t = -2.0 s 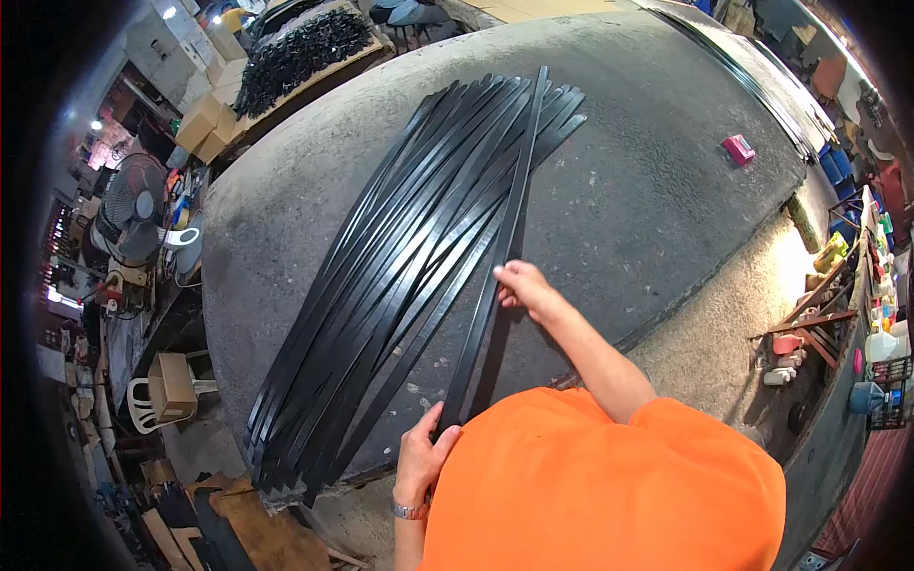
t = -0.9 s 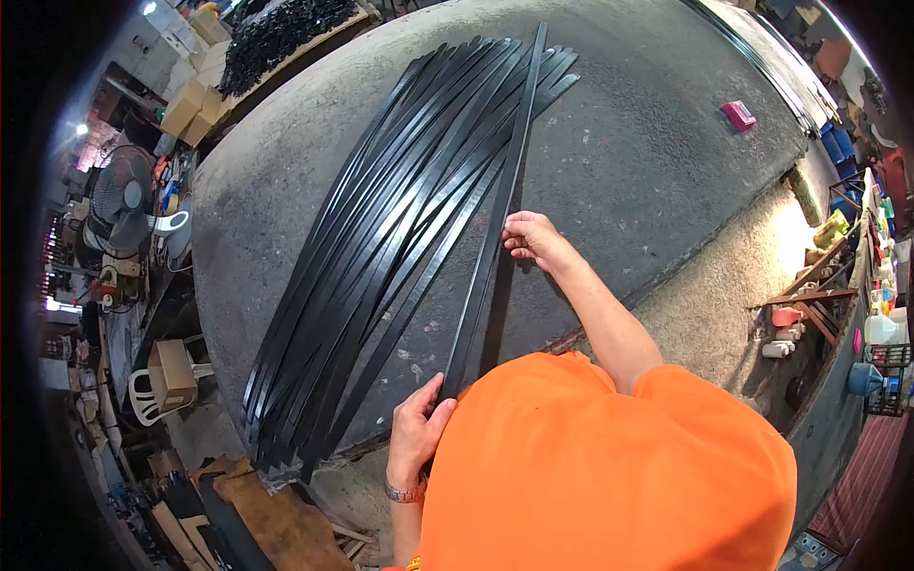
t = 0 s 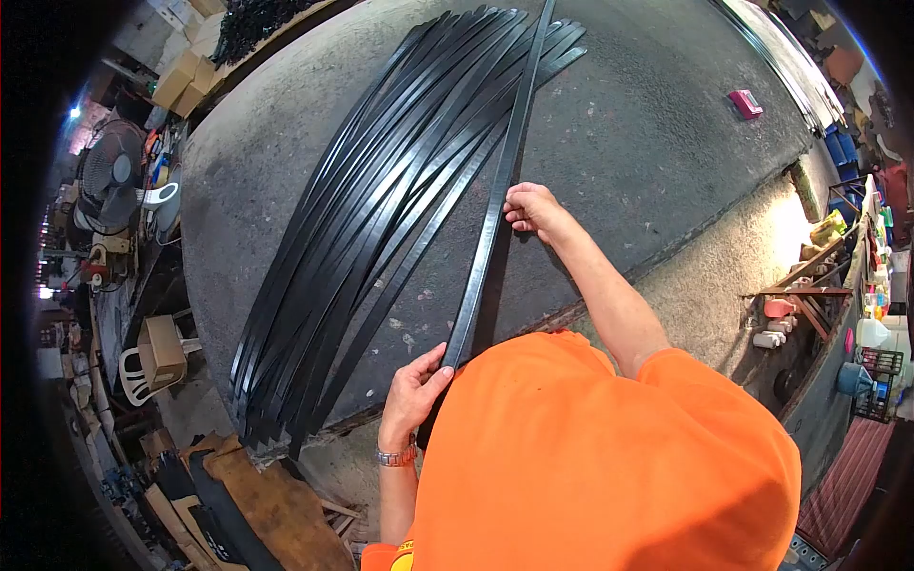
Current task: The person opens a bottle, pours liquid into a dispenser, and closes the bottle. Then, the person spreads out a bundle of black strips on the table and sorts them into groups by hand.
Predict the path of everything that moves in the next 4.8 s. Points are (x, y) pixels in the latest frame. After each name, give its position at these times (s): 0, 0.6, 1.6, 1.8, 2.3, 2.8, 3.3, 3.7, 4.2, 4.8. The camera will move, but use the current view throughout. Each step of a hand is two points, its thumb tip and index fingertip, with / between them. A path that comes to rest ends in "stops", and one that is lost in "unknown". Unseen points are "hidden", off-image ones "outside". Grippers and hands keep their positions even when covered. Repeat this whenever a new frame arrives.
long black strip: (503, 183) (499, 183) (387, 270) (383, 274) (394, 248) (406, 225) (406, 225) (406, 225) hidden hidden
long black strip: hidden hidden hidden hidden hidden (370, 233) (379, 232) (379, 229) (376, 215) (460, 142)
left hand: (450, 370)/(444, 345) (445, 369)/(437, 345) (347, 408)/(333, 386) (347, 407)/(331, 385) (359, 381)/(339, 363) (346, 286)/(328, 273) (334, 297)/(319, 289) (332, 304)/(314, 290) (327, 431)/(302, 415) (351, 445)/(335, 432)
right hand: (507, 198)/(505, 197) (504, 195)/(503, 195) (472, 233)/(469, 229) (475, 240)/(472, 236) (476, 248)/(472, 241) (500, 263)/(494, 256) (484, 270)/(479, 263) (458, 268)/(454, 266) (385, 179)/(386, 175) (470, 117)/(471, 110)

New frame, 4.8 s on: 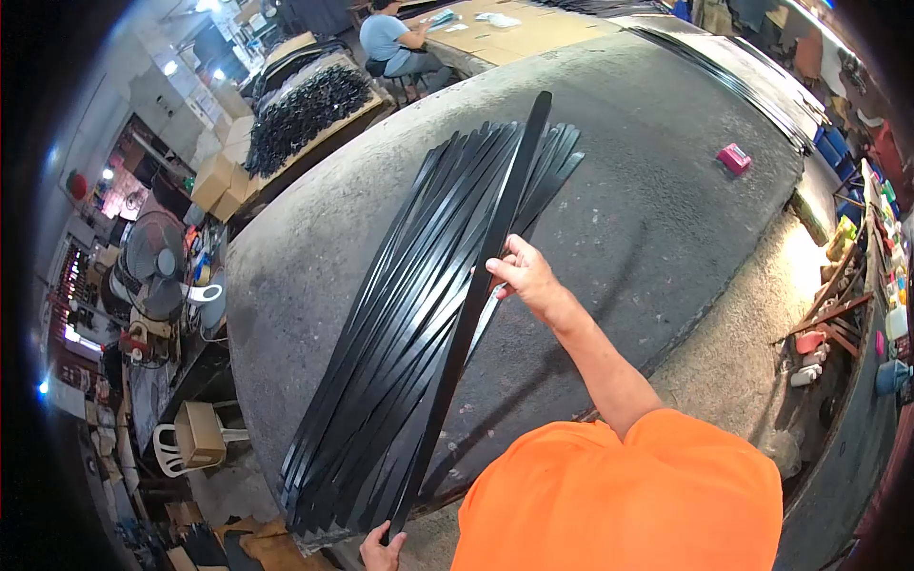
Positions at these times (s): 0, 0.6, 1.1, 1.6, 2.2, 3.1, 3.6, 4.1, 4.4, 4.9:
long black strip: (483, 278) (528, 319) (534, 332) stops
long black strip: hidden hidden hidden (480, 295) (490, 318) (444, 384) (453, 375) (454, 374) (458, 374) (463, 367)
left hand: (402, 534)/(386, 524) (425, 525)/(405, 502) (455, 400)/(428, 383) (449, 390)/(430, 378) (453, 447)/(436, 429) (386, 514)/(367, 498) (391, 506)/(375, 491) (398, 511)/(376, 500) (398, 510)/(377, 503) (388, 507)/(373, 508)
right hand: (487, 262)/(488, 253) (586, 179)/(583, 174) (551, 327)/(552, 309) (529, 361)/(525, 351) (492, 295)/(487, 295) (497, 249)/(499, 239) (503, 256)/(505, 246) (512, 252)/(512, 244) (522, 246)/(520, 239) (541, 236)/(535, 231)

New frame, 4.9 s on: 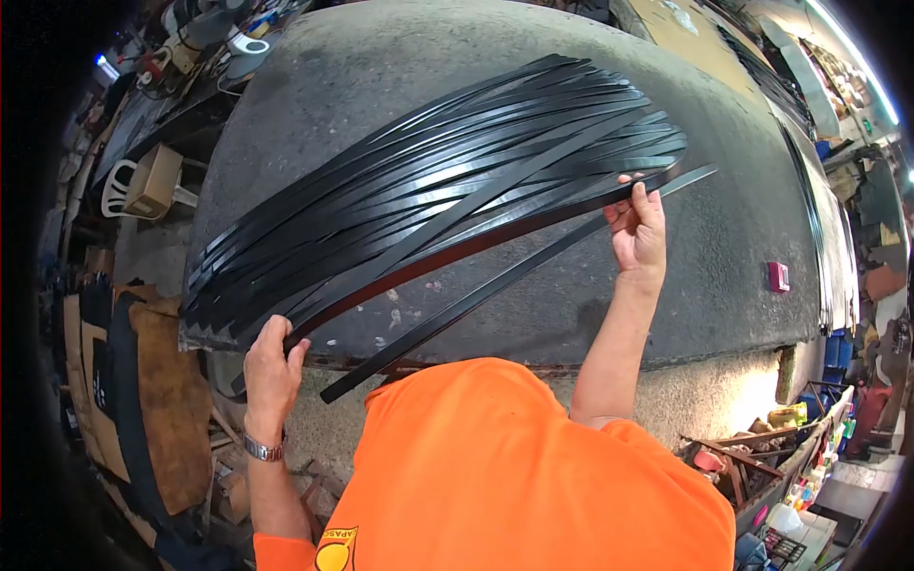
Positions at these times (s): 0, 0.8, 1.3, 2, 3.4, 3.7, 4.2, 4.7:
long black strip: (464, 246) (479, 236) (489, 233) (513, 240) (567, 263) (559, 267) stops
small bundle of black strips: hidden hidden hidden hidden hidden hidden (468, 205) (492, 206)
left hand: (302, 343)/(285, 335) (303, 337)/(284, 332) (313, 345)/(306, 307) (322, 350)/(319, 310) (407, 359)/(404, 328) (388, 302)/(379, 274) (378, 272)/(374, 258) (405, 289)/(393, 268)
right hand: (641, 186)/(638, 178) (643, 185)/(641, 177) (643, 183)/(643, 177) (646, 190)/(647, 185) (620, 278)/(641, 264) unknown

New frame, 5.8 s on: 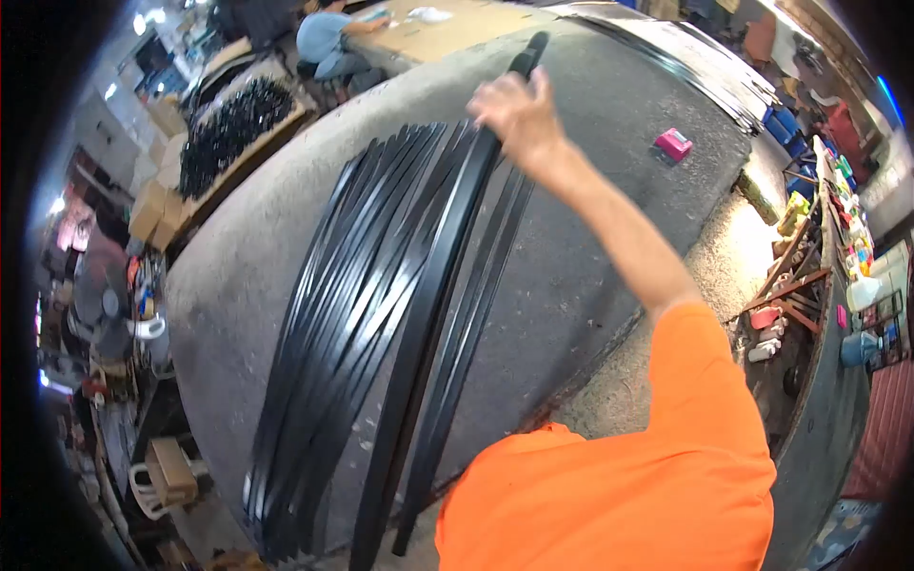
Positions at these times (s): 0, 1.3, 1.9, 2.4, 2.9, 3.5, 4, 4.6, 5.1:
small bundle of black strips: (436, 278) (398, 395) (399, 435) (364, 440) (343, 430) (407, 415) (416, 403) (367, 414) (351, 438)
long black strip: hidden hidden hidden hidden hidden (256, 342) (275, 340) (354, 411) (352, 431)
left hand: (370, 561)/(356, 558) outside (352, 520)/(329, 526) (309, 501)/(293, 509) (304, 497)/(282, 496) (239, 370)/(230, 361) (260, 385)/(250, 378) (338, 464)/(329, 451) (314, 492)/(306, 481)
right hand: (514, 113)/(489, 90) (433, 350)/(415, 346) (563, 324)/(548, 293) (500, 358)/(494, 339) (496, 348)/(488, 331) (510, 353)/(505, 327) (505, 353)/(502, 332) (437, 370)/(408, 351) (400, 406)/(387, 379)

